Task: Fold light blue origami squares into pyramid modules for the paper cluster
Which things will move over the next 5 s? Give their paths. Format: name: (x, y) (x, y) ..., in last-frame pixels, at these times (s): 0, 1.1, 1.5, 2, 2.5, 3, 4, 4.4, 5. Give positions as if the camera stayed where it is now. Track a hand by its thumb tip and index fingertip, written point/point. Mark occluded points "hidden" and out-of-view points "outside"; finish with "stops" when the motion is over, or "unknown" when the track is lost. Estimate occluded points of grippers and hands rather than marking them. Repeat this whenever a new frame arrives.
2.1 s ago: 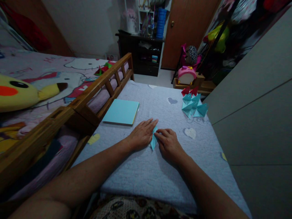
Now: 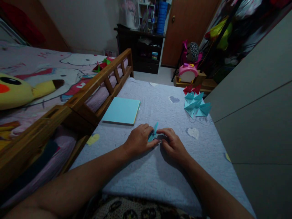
light blue folded origami piece: (154, 133) (158, 136) (158, 131) stops
left hand: (158, 139)/(153, 135) (149, 136)/(155, 129) (154, 138)/(154, 139) (154, 134)/(152, 135) (153, 132)/(151, 135) (157, 137)/(156, 139) (156, 136)/(159, 136) (154, 134)/(159, 135) (154, 134)/(158, 134)
right hand: (164, 141)/(157, 133) (163, 137)/(159, 138) (163, 137)/(160, 137) (162, 133)/(162, 135) (163, 133)/(163, 135) (164, 132)/(163, 134) (164, 138)/(158, 138) (164, 140)/(156, 135) (161, 134)/(158, 134)

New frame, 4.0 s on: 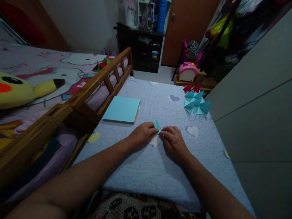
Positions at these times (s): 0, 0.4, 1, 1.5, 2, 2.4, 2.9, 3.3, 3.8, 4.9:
left hand: (156, 134)/(159, 134) (154, 133)/(159, 133) (154, 132)/(158, 132) (155, 135)/(153, 137) (157, 140)/(160, 137) (156, 140)/(159, 138) (155, 140)/(160, 137) (156, 141)/(161, 138) (158, 135)/(158, 134) (156, 133)/(157, 134)
right hand: (164, 136)/(158, 136) (164, 138)/(156, 133) (161, 132)/(157, 132) (160, 132)/(157, 133) (163, 133)/(156, 131) (163, 133)/(156, 128) (162, 134)/(156, 127) (164, 134)/(157, 127) (163, 133)/(156, 127) (164, 132)/(163, 131)

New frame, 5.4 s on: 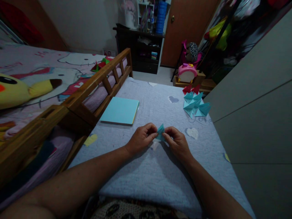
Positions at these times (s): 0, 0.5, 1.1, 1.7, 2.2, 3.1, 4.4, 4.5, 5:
light blue folded origami piece: (161, 133) (161, 134) (160, 137) (160, 138) (158, 140) (158, 142) (158, 146) (158, 146) (157, 139)
left hand: (158, 134)/(157, 135) (159, 134)/(162, 130) (157, 133)/(162, 131) (158, 133)/(160, 132) (159, 133)/(161, 133) (161, 131)/(159, 135) (162, 135)/(158, 136) (162, 134)/(157, 136) (161, 130)/(156, 132)
right hand: (163, 134)/(163, 136) (163, 133)/(164, 129) (162, 134)/(159, 131) (162, 133)/(161, 136) (161, 134)/(161, 139) (161, 135)/(162, 140) (159, 138)/(160, 142) (159, 138)/(159, 142) (156, 142)/(156, 145)

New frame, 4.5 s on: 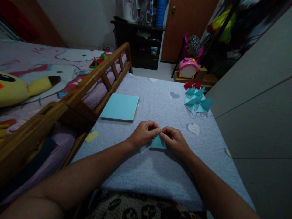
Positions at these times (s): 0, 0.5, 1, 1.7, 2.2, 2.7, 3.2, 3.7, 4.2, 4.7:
light blue folded origami piece: (158, 142) (158, 135) (162, 127) (159, 127) (157, 127) (160, 127) (160, 127) (159, 127) (155, 126) (155, 133)
left hand: (163, 130)/(158, 132) (161, 126)/(157, 128) (161, 135)/(156, 133) (163, 137)/(159, 140) (161, 135)/(157, 139) (160, 137)/(157, 140) (162, 135)/(159, 138) (155, 132)/(156, 133) (157, 130)/(153, 115) (152, 130)/(155, 122)
right hand: (160, 134)/(160, 138) (157, 138)/(157, 141) (161, 134)/(162, 135) (160, 136)/(161, 141) (162, 132)/(161, 137) (162, 131)/(165, 138) (160, 134)/(159, 134) (163, 133)/(166, 125) (165, 134)/(161, 132) (165, 140)/(159, 140)

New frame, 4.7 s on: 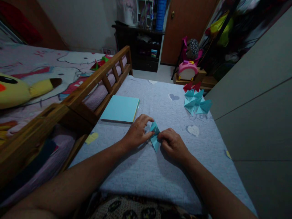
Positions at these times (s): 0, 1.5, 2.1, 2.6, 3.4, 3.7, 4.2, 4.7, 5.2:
light blue folded origami piece: (155, 135) (159, 134) (159, 133) (159, 134) (160, 133) stops
left hand: (152, 132)/(155, 124) (159, 130)/(162, 130) (159, 134)/(160, 134) (160, 130)/(160, 130) (161, 129)/(162, 130) (161, 129)/(161, 130) (160, 130)/(162, 132) (161, 132)/(163, 133) (163, 132)/(164, 134)
right hand: (165, 142)/(159, 142) (164, 133)/(162, 133) (164, 132)/(162, 133) (165, 132)/(162, 131) (166, 132)/(163, 131) (166, 132)/(163, 131) (164, 133)/(165, 136) stops

